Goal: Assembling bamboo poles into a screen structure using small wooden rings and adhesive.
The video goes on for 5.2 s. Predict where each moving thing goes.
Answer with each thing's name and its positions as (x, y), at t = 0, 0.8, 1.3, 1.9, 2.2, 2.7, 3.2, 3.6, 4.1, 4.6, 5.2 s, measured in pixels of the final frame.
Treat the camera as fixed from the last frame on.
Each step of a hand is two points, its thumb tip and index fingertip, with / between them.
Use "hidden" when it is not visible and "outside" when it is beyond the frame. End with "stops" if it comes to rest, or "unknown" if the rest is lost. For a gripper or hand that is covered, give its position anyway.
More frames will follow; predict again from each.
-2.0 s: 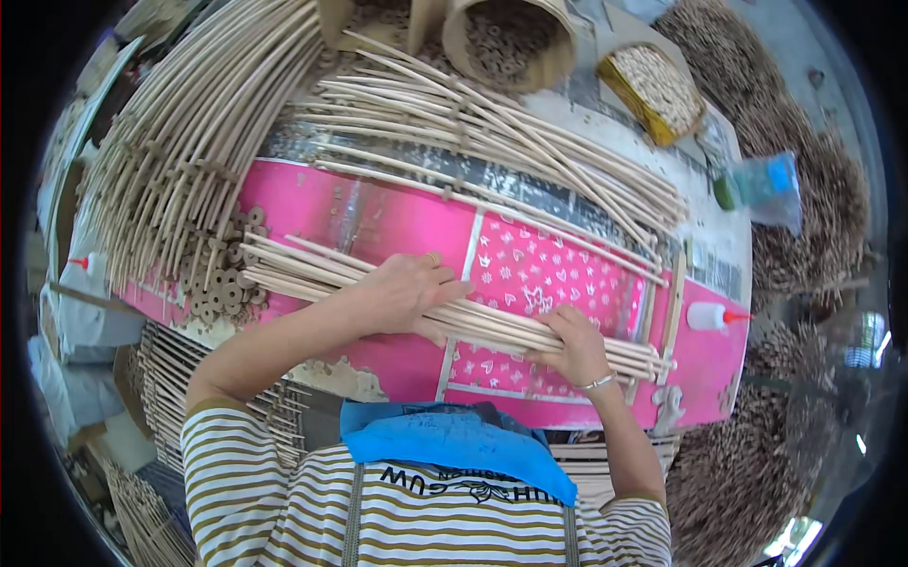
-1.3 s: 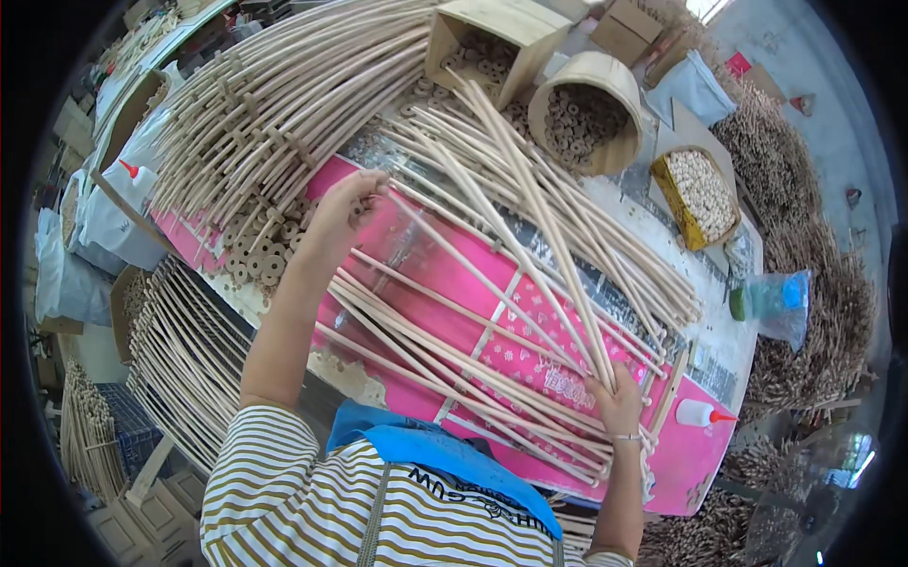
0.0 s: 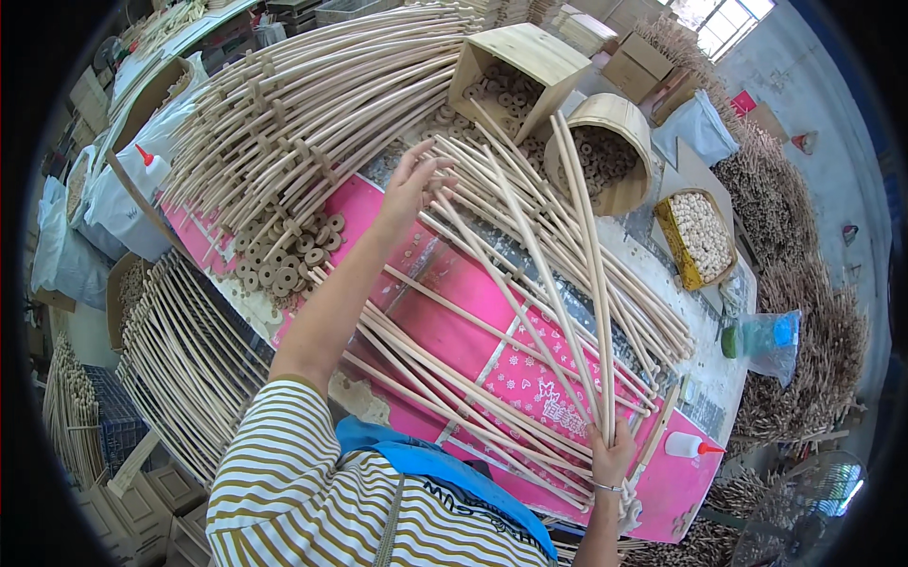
bunch of long bamboo poles: (572, 291) (620, 214) (715, 245) (690, 292) (679, 294) (671, 303) (670, 312) (631, 302) (609, 302) (595, 292) (595, 261)
handful of small wooden rings: hidden hidden hidden hidden hidden (578, 181) (580, 162) (561, 174) (509, 183) (487, 199) (492, 201)
left hand: (429, 161)/(441, 149) (563, 286)/(562, 278) (577, 243)/(585, 228) (589, 202)/(590, 186) (587, 202)/(593, 188) (578, 204)/(591, 192) (583, 143)/(591, 155) (560, 153)/(570, 162) (508, 158)/(525, 167) (492, 173)/(500, 181) (502, 176)/(505, 181)
right hand: (591, 427)/(602, 423) (636, 316)/(651, 313) (666, 372)/(672, 372) (647, 405)/(652, 405) (642, 409)/(648, 407) (637, 417)/(645, 414) (634, 428)/(639, 428) (622, 429)/(628, 429) (610, 428)/(616, 427) (604, 416)/(611, 416) (608, 372)/(616, 370)

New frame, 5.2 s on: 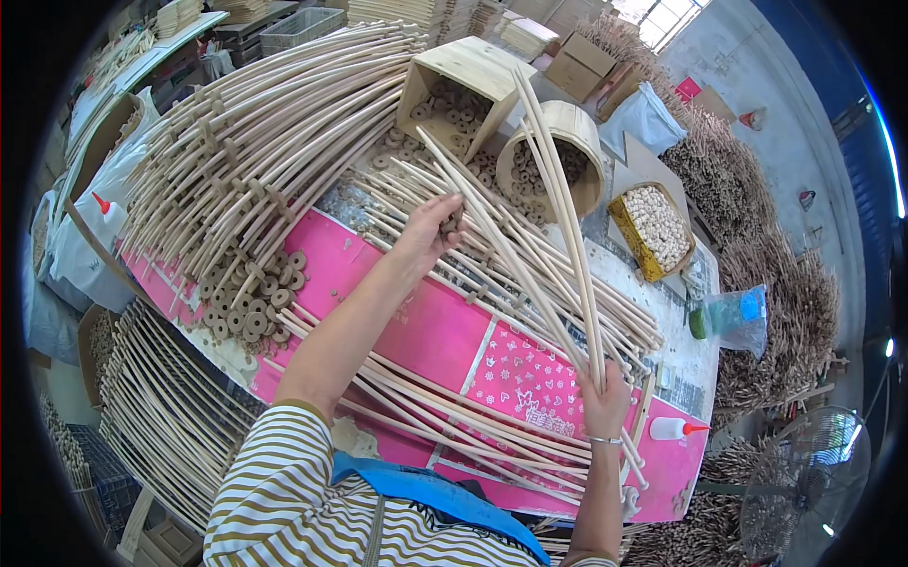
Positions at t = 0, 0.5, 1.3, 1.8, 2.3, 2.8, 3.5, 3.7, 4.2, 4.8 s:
bunch of long bamboo poles: (556, 269) (550, 250) (565, 218) (622, 208) (584, 283) (568, 294) (621, 215) (600, 243) (543, 305) (532, 316)
handful of small wooden rings: (450, 223) (434, 209) (456, 241) (424, 239) (390, 221) (394, 222) (460, 247) (419, 238) (388, 217) (385, 222)
left hand: (457, 197)/(461, 201) (439, 173)/(443, 195) (487, 220)/(483, 236) (437, 218)/(441, 208) (391, 195)/(406, 188) (392, 195)/(413, 195) (478, 229)/(481, 224) (431, 218)/(437, 214) (387, 195)/(399, 190) (387, 193)/(393, 195)
right hand: (583, 374)/(591, 371) (579, 352)/(585, 345) (576, 321)/(582, 319) (625, 338)/(629, 337) (599, 406)/(604, 405) (590, 411)/(595, 411) (618, 331)/(625, 329) (602, 366)/(607, 358) (584, 408)/(590, 403) (580, 418)/(587, 417)

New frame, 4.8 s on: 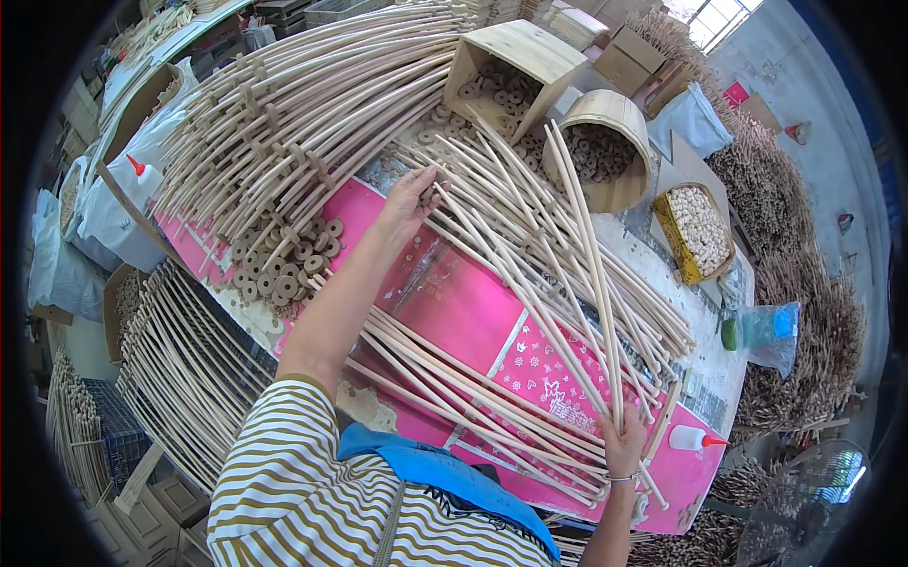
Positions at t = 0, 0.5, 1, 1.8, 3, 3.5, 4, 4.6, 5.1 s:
bunch of long bamboo poles: (567, 305) (570, 308) (570, 311) (567, 308) (641, 225) (594, 283) (564, 321) (561, 320) (581, 236)
handful of small wooden rings: (427, 197) (424, 204) (428, 203) (429, 205) hidden (427, 271) (414, 241) (425, 254) (526, 301)
left hand: (430, 168)/(437, 170) (428, 172)/(436, 175) (435, 179)/(442, 175) (441, 178)/(447, 171) (482, 227)/(489, 216) (444, 280)/(448, 262) (432, 239)/(436, 225) (432, 225)/(444, 232) (536, 272)/(542, 278)
right hand: (603, 415)/(610, 415) (605, 415)/(610, 413) (602, 416)/(609, 413) (598, 417)/(604, 417) (647, 330)/(653, 328) (604, 390)/(606, 386) (583, 435)/(586, 433) (575, 429)/(578, 429) (591, 348)/(594, 352)

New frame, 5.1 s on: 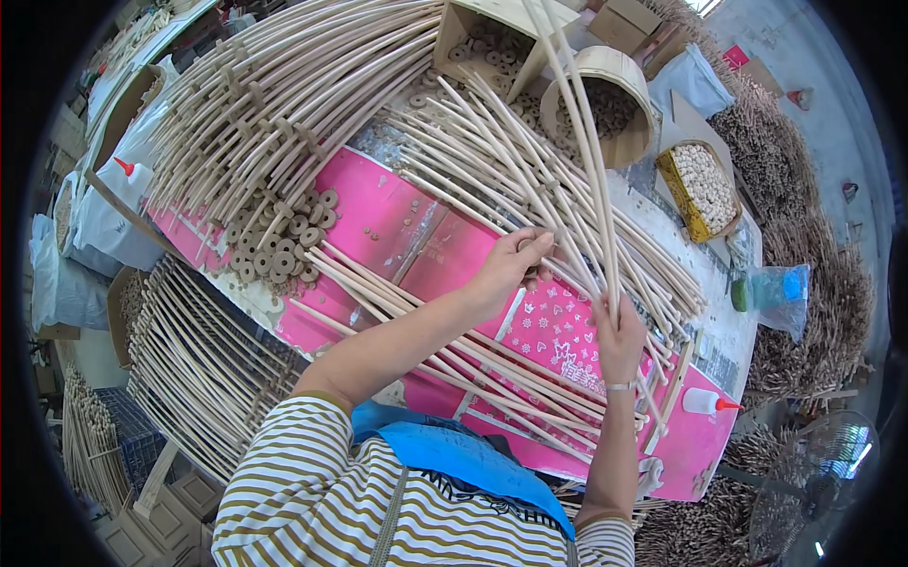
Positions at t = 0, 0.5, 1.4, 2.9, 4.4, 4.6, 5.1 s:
bunch of long bamboo poles: (585, 191) (584, 240) (567, 235) (547, 237) hidden hidden hidden
bunch of long bamboo poles: (477, 354) (477, 354) (477, 354) (477, 354) (489, 299) (513, 277) (521, 265)
handful of small wooden rings: (531, 259) (420, 193) hidden hidden (348, 203) (362, 193) (405, 185)
left hand: (539, 229)/(546, 236) (421, 163)/(438, 166) (512, 192)/(512, 201) (527, 216)/(528, 222) (346, 174)/(369, 170) (358, 163)/(377, 156) (403, 154)/(420, 153)
right hand: (601, 307)/(604, 312) (620, 351)/(619, 340) (602, 341)/(602, 333) (597, 319)/(601, 302) (546, 385)/(551, 377) (569, 371)/(568, 357) (573, 367)/(570, 353)

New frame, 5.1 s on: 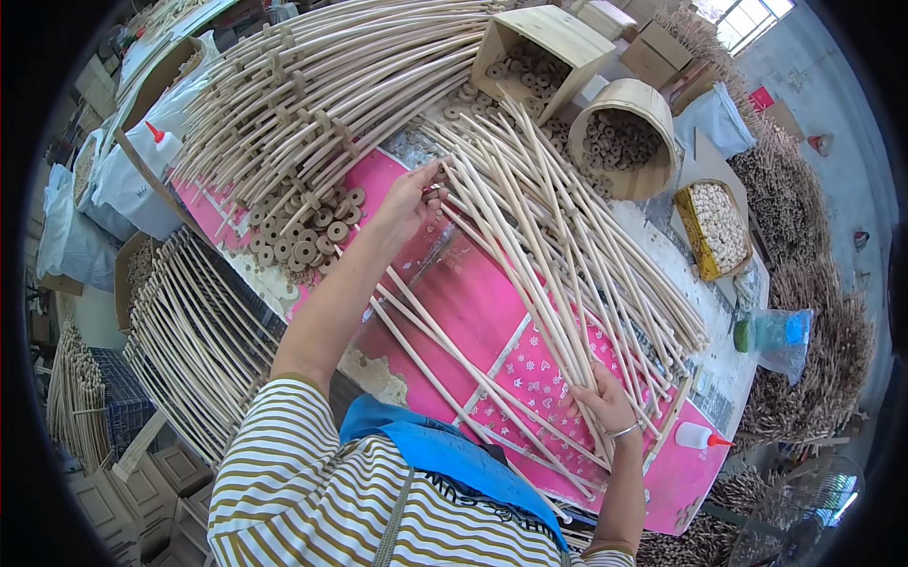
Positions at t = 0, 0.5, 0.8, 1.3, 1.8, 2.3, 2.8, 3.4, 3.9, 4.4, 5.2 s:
bunch of long bamboo poles: (536, 283) (539, 277) (547, 270) (625, 202) (566, 258) (565, 261) (563, 263) (569, 269) (577, 232) (677, 219) (683, 277)
handful of small wooden rings: (431, 193) (430, 190) (436, 179) (436, 174) (436, 169) (439, 172) (445, 173) (448, 167) hidden hidden hidden
left hand: (433, 163)/(449, 164) (444, 160)/(449, 150) (467, 162)/(469, 167) (493, 205)/(498, 190) (436, 153)/(445, 143) (445, 155)/(443, 146) (448, 158)/(448, 148) (437, 157)/(447, 149) (501, 200)/(501, 187) (547, 201)/(543, 207) (589, 193)/(596, 184)
right hand: (574, 389)/(572, 375) (578, 387)/(578, 369) (585, 384)/(585, 369) (633, 313)/(637, 303) (600, 362)/(603, 356) (594, 365)/(600, 360) (596, 363)/(600, 360) (593, 364)/(597, 357) (582, 329)/(586, 325) (652, 312)/(656, 313) (649, 364)/(651, 361)

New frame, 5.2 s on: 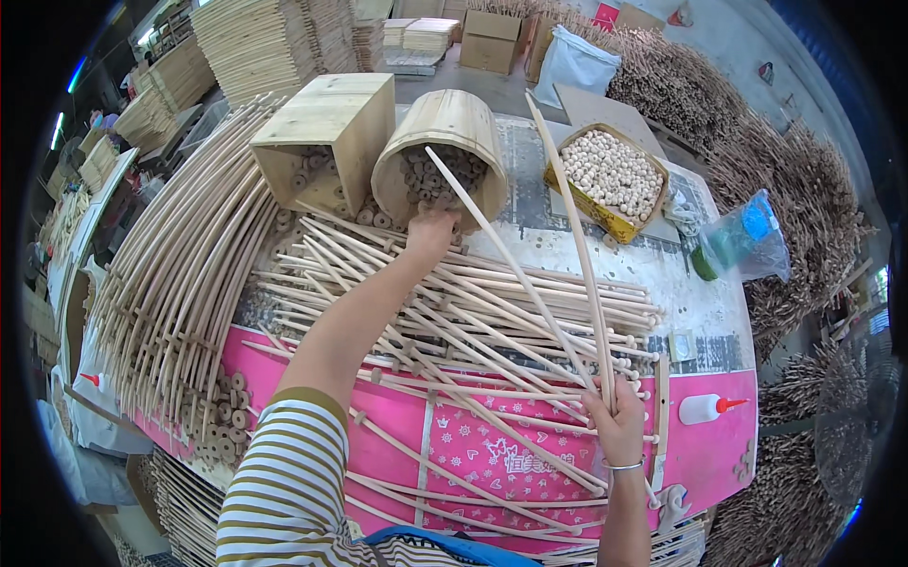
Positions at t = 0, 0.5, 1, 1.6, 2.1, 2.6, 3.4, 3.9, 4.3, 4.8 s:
bunch of long bamboo poles: (565, 291) (569, 291) (580, 290) (570, 297) (511, 332) (481, 274) (435, 367) (423, 292) (457, 355) (458, 410)
handful of small wooden rings: hidden hidden (422, 194) (415, 203) (351, 300) (311, 323) (306, 323) (411, 355) (307, 338) (298, 335)
left hand: (451, 237)/(452, 224) (440, 227)/(448, 225) (434, 204)/(436, 190) (398, 189)/(419, 187) (371, 281)/(386, 281) (309, 310)/(316, 293) (299, 306)/(306, 287) (409, 344)/(399, 305) (292, 313)/(312, 306) (281, 309)/(302, 298)
right hand: (588, 394)/(592, 387) (589, 395)/(594, 385) (597, 394)/(601, 386) (596, 403)/(599, 397) (558, 428)/(563, 424) (540, 387)/(544, 380) (520, 449)/(520, 444) (506, 371)/(509, 362) (541, 438)/(535, 419) (534, 465)/(528, 450)

